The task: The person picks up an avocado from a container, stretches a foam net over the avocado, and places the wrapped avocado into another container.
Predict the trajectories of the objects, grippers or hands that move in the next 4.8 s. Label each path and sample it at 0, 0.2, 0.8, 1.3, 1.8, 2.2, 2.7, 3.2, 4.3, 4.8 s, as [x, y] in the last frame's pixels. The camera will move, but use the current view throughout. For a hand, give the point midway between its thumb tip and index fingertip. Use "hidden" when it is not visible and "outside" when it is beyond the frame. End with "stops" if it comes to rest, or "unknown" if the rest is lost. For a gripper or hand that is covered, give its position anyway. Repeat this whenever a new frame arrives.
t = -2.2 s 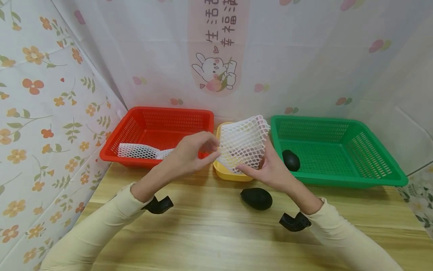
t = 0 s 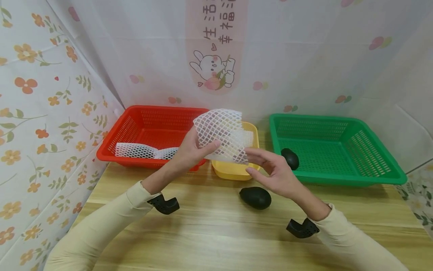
white foam net sleeve: [222, 135] [220, 133] [223, 141] [221, 143] [223, 145] [224, 147] [225, 149] [224, 148] [221, 147] [227, 150]
dark green avocado: [256, 197] [256, 197] [256, 197] [256, 197] [256, 197] [255, 197] [255, 197] [256, 189] [263, 155] [258, 153]
left hand: [221, 133] [220, 134] [222, 140] [220, 140] [222, 141] [222, 143] [224, 145] [223, 145] [219, 147] [227, 151]
right hand: [248, 162] [255, 154] [256, 165] [253, 182] [256, 193] [257, 198] [257, 199] [257, 192] [267, 156] [261, 154]

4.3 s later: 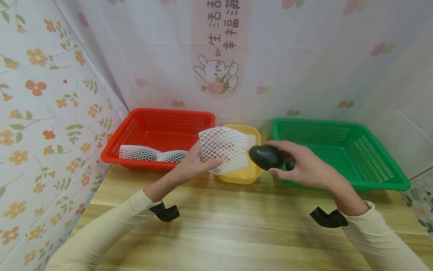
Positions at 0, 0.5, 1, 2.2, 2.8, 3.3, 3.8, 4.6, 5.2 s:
white foam net sleeve: [224, 150] [231, 153] [232, 155] [234, 156] stops
dark green avocado: [267, 157] [261, 156] [251, 159] [241, 159] [238, 156] [234, 157] [233, 157] [234, 156] [230, 156]
left hand: [223, 150] [230, 154] [233, 156] [238, 160] [240, 160] [236, 161] stops
right hand: [270, 159] [264, 157] [258, 157] [253, 159] [252, 160] [255, 161] [251, 155] [246, 157] [245, 158]

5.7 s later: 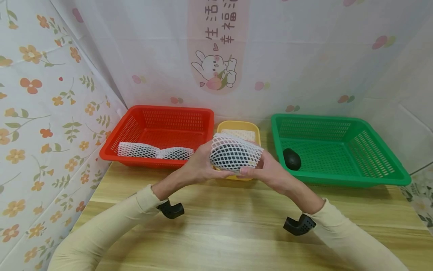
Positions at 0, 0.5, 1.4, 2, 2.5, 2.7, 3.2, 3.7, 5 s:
white foam net sleeve: [235, 153] [234, 154] [228, 149] [229, 150] [233, 150] [235, 150] [235, 150] [235, 152] [230, 160]
left hand: [236, 160] [234, 160] [229, 153] [230, 154] [234, 157] [234, 155] [226, 144] [228, 149] [233, 163]
right hand: [240, 157] [242, 156] [249, 156] [252, 148] [239, 155] [239, 155] [242, 154] [243, 155] [237, 160]

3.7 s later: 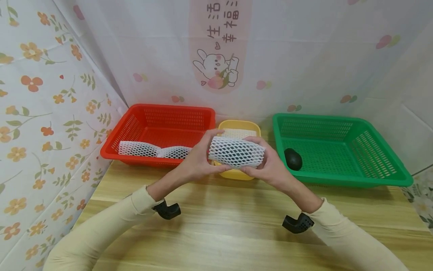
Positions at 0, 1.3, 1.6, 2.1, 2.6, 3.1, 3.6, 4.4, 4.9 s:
white foam net sleeve: [236, 152] [231, 160] [219, 157] [193, 137] [181, 126] [176, 128] [178, 130] [183, 137] [181, 139]
dark green avocado: [235, 153] [231, 161] [217, 158] [192, 138] [180, 127] [175, 128] [178, 130] [182, 137] [180, 139]
left hand: [229, 148] [234, 163] [224, 159] [200, 140] [185, 129] [182, 130] [185, 132] [190, 138] [196, 136]
right hand: [244, 155] [238, 160] [250, 159] [278, 150] [293, 149] [306, 151] [308, 153] [307, 151] [305, 151]

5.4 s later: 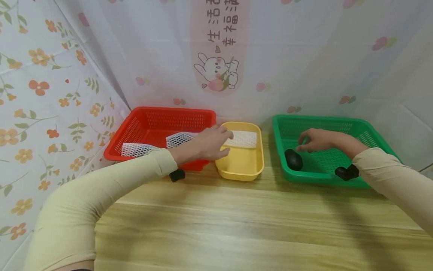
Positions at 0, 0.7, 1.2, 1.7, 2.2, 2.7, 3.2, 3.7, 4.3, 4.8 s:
dark green avocado: [294, 160] [294, 160] [293, 159] [293, 160] [295, 161] [298, 149] [293, 141] [270, 157] [252, 200] [251, 207]
left hand: [233, 146] [236, 180] [237, 179] [238, 179] [236, 180] [237, 179] stops
right hand: [301, 149] [297, 151] [294, 161] [294, 162] [294, 161] [300, 144] [295, 142] [273, 159] [257, 203] [259, 210]

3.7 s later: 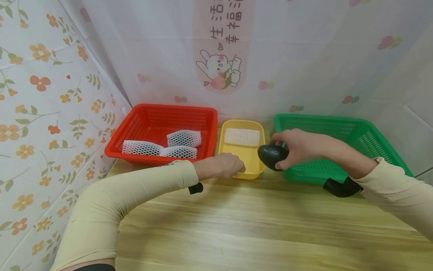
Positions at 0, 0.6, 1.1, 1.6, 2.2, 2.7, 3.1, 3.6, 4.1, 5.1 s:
dark green avocado: [273, 157] [254, 200] [252, 206] stops
white foam net sleeve: [242, 137] [242, 137] [242, 137] [242, 137] [242, 137] [242, 137] [242, 137] [242, 137] [256, 139] [255, 138]
left hand: [239, 176] [238, 175] [239, 175] [247, 174] [252, 148] [251, 133] [251, 131] [248, 134] [251, 131] [257, 134]
right hand: [275, 158] [259, 202] [260, 210] stops

